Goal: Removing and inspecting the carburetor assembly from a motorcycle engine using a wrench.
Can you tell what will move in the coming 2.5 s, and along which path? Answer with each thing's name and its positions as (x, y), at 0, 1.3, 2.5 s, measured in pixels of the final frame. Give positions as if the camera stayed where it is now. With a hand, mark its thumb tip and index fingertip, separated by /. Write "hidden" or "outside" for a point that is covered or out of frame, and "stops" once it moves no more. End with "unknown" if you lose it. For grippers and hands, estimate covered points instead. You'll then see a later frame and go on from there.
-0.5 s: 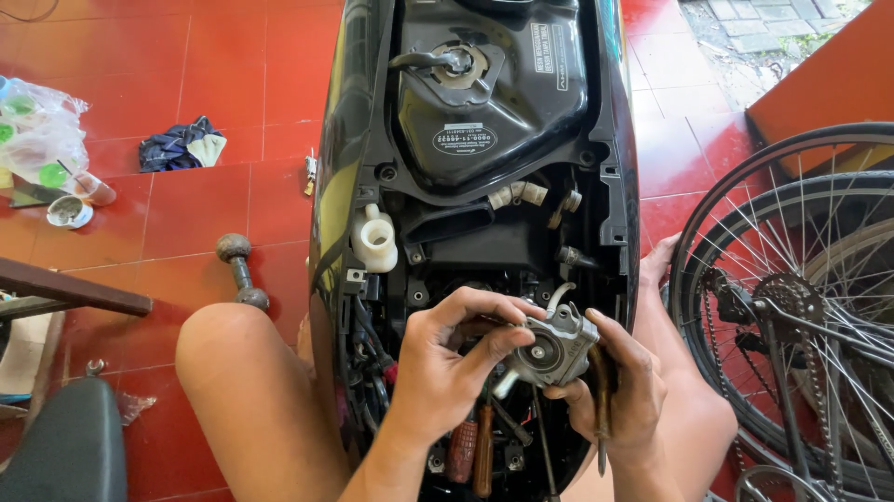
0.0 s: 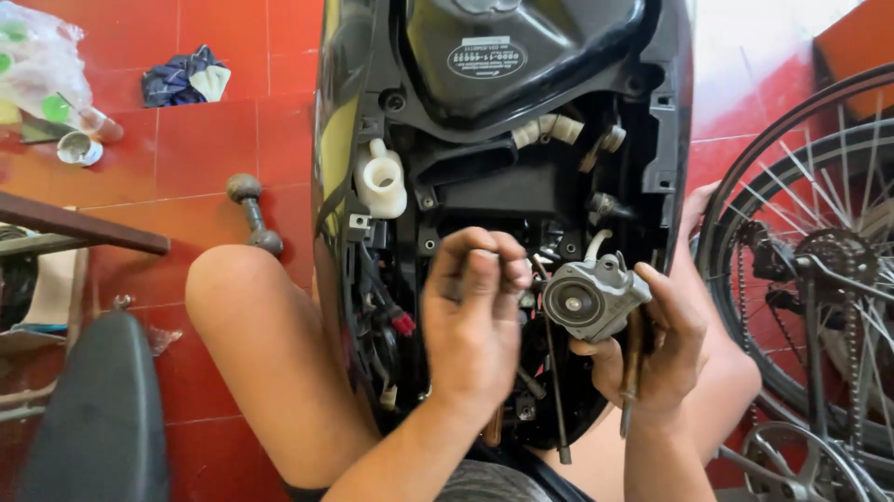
gray metal carburetor assembly: (592, 298) (615, 163) (615, 211)
amber-handled screwdriver: (631, 360) (662, 213) (674, 278)
left hand: (484, 258)/(490, 250) outside (427, 19)/(434, 14)
right hand: (610, 340)/(650, 267) (592, 200)/(682, 144) (600, 265)/(693, 194)

